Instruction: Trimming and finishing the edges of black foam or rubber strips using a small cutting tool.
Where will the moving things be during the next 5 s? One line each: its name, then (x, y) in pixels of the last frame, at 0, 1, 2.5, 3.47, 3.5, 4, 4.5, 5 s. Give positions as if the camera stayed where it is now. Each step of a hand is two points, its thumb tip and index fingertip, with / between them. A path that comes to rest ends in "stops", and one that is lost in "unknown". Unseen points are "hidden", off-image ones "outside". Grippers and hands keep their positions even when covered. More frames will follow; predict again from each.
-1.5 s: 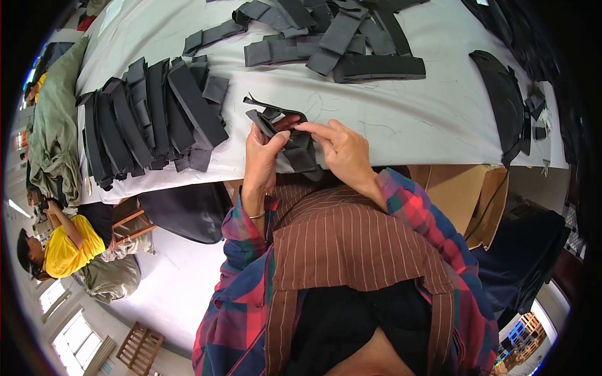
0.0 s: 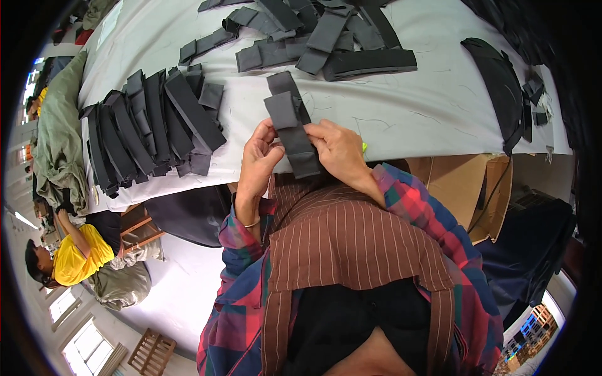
black fabric strip with loops: (293, 127) (313, 149) (304, 131) (294, 131) (294, 130) (294, 131) (187, 141) (100, 144)
thread snips with yellow-green cord: hidden (349, 148) (351, 144) (354, 146) (355, 145) (341, 150) (358, 139) (354, 122)
left hand: (287, 143)/(283, 117) (306, 127)/(315, 114) (313, 134)/(306, 118) (297, 127)/(294, 116) (296, 126)/(291, 116) (306, 132)/(301, 116) (211, 120)/(188, 93) (100, 142)/(98, 137)
right hand: (310, 137)/(303, 132) (336, 150)/(323, 151) (348, 147)/(348, 143) (350, 150)/(349, 144) (348, 150)/(347, 144) (347, 150)/(349, 147) (363, 144)/(356, 138) (356, 127)/(353, 121)

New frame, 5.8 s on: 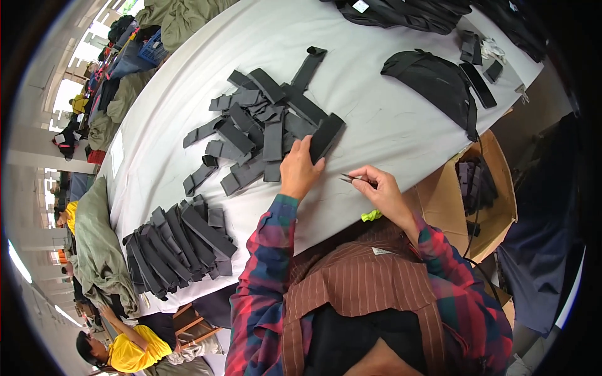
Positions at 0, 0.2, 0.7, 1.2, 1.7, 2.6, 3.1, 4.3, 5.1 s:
black fabric strip with loops: (323, 141) (310, 164) (314, 181) (315, 188) (321, 190) (329, 206) (336, 222) (309, 241) (311, 258)
thread snips with yellow-green cord: (355, 180) (355, 169) (338, 176) (329, 171) (337, 159) (331, 164) (335, 182) (323, 223) (331, 236)
black fabric strip with loops: (304, 105) (304, 105) (304, 105) (304, 105) (304, 105) (307, 161) (299, 159) stops
left hand: (320, 160)/(307, 137) (319, 172)/(300, 157) (312, 206)/(295, 178) (317, 210)/(302, 184) (317, 215)/(307, 187) (326, 232)/(313, 203) (329, 248)/(322, 217) (325, 254)/(306, 241) (324, 270)/(309, 251)
right hand: (353, 182)/(351, 176) (352, 175)/(351, 162) (338, 179)/(336, 170) (327, 172)/(329, 167) (329, 161)/(332, 161) (333, 165)/(329, 161) (334, 185)/(335, 180) (328, 226)/(322, 218) (332, 238)/(325, 230)

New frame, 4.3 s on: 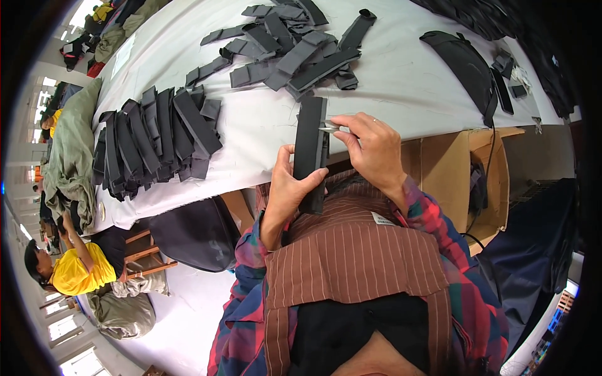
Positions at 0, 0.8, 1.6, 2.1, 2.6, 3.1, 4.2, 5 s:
black fabric strip with loops: (311, 150) (310, 167) (325, 168) (328, 155) (319, 140) (318, 135) (317, 133) (309, 131)
thread snips with yellow-green cord: (337, 129) (341, 147) (334, 140) (370, 125) (331, 153) (333, 145) (363, 138) (330, 167)
left hand: (326, 171)/(306, 153) (321, 185)/(307, 163) (332, 193)/(322, 163) (330, 200)/(331, 165) (322, 174)/(324, 157) (317, 162)/(323, 145) (330, 185)/(331, 143) (323, 168)/(318, 144)
right hand: (340, 134)/(338, 122) (341, 150)/(336, 138) (339, 146)/(338, 133) (360, 129)/(358, 117) (334, 155)/(329, 146) (333, 147)/(332, 140) (353, 141)/(352, 132) (326, 174)/(322, 159)

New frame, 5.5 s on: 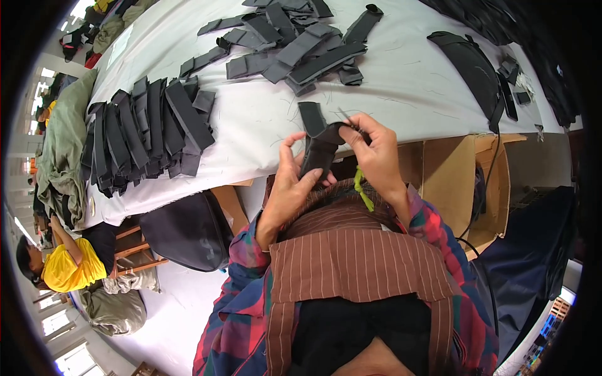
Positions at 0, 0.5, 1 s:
black fabric strip with loops: (319, 144) (325, 131) (319, 141)
thread snips with yellow-green cord: (356, 128) (363, 109) (354, 116)
left hand: (320, 171)/(313, 138) (309, 155)/(312, 163) (305, 159)/(310, 148)
right hand: (343, 128)/(344, 133) (345, 114)/(344, 121) (338, 119)/(340, 127)

